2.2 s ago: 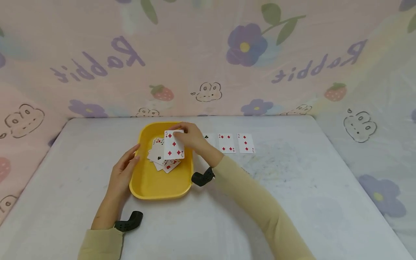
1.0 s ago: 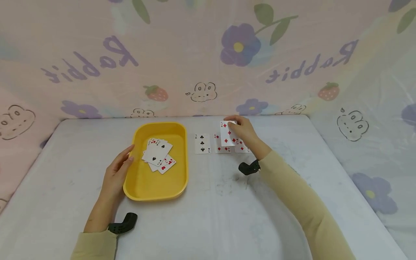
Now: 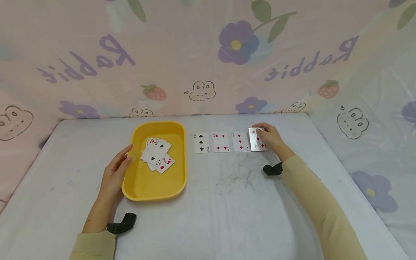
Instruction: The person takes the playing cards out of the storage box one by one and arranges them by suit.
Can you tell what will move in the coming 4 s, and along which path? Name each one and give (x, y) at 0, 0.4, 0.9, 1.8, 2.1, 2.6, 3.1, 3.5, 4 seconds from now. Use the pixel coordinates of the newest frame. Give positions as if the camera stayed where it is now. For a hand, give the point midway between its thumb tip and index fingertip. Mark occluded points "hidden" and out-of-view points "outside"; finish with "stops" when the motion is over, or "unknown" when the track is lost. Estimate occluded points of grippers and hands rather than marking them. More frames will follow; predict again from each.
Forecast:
right hand: (257, 129) (259, 132) (259, 130) (204, 123) (186, 123) (163, 128) (159, 141) (160, 143) (161, 146)

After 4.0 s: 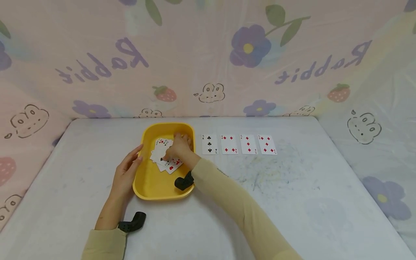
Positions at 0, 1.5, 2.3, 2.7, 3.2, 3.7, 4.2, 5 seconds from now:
two of spades card: (166, 153) (177, 140) (219, 136) (238, 137) (260, 138) (277, 139) (288, 144) (287, 145)
right hand: (170, 146) (175, 127) (216, 124) (236, 126) (258, 126) (279, 127) (292, 132) (288, 135)

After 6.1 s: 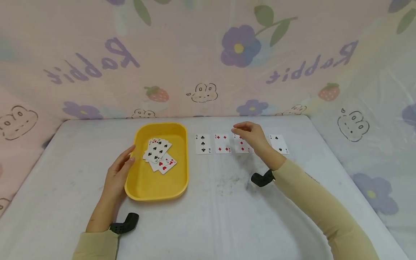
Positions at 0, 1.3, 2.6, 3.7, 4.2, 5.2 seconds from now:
six of spades card: (157, 150) (157, 150) (156, 150) (190, 136) (204, 153) (203, 168)
right hand: (235, 129) (164, 135) (162, 143) (193, 127) (206, 143) (205, 160)

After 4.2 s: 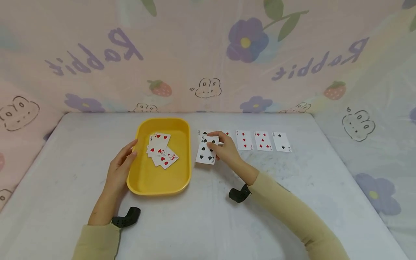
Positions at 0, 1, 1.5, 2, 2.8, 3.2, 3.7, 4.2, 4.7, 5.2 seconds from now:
six of spades card: (207, 149) (207, 165) stops
four of hearts card: (159, 144) (159, 144) (159, 144) (159, 144) (159, 144) (159, 144) (157, 144) (155, 147) (171, 137) (204, 142)
right hand: (209, 140) (207, 157) (204, 151) (188, 137) (159, 130) (158, 135) (160, 141) (157, 137) (172, 126) (203, 131)

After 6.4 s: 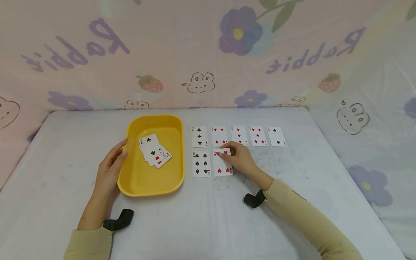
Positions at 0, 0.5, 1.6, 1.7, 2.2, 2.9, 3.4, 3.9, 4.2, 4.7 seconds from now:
two of clubs card: (151, 147) (151, 147) (151, 147) (151, 147) (151, 147) (150, 147) (152, 148) (149, 141) (161, 136) (194, 141)
right hand: (222, 153) (222, 153) (170, 124) (163, 124) (154, 130) (148, 141) (151, 144) (149, 132) (161, 127) (194, 131)

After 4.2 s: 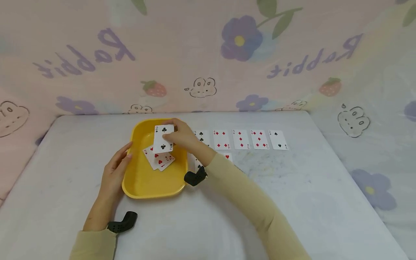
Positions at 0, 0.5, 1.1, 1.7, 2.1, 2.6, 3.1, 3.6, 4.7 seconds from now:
two of clubs card: (164, 139) (196, 144) (233, 155) (249, 164) (245, 163) stops
right hand: (164, 130) (196, 134) (232, 146) (248, 157) (246, 157) (241, 154) (214, 142) (174, 132) (152, 153)

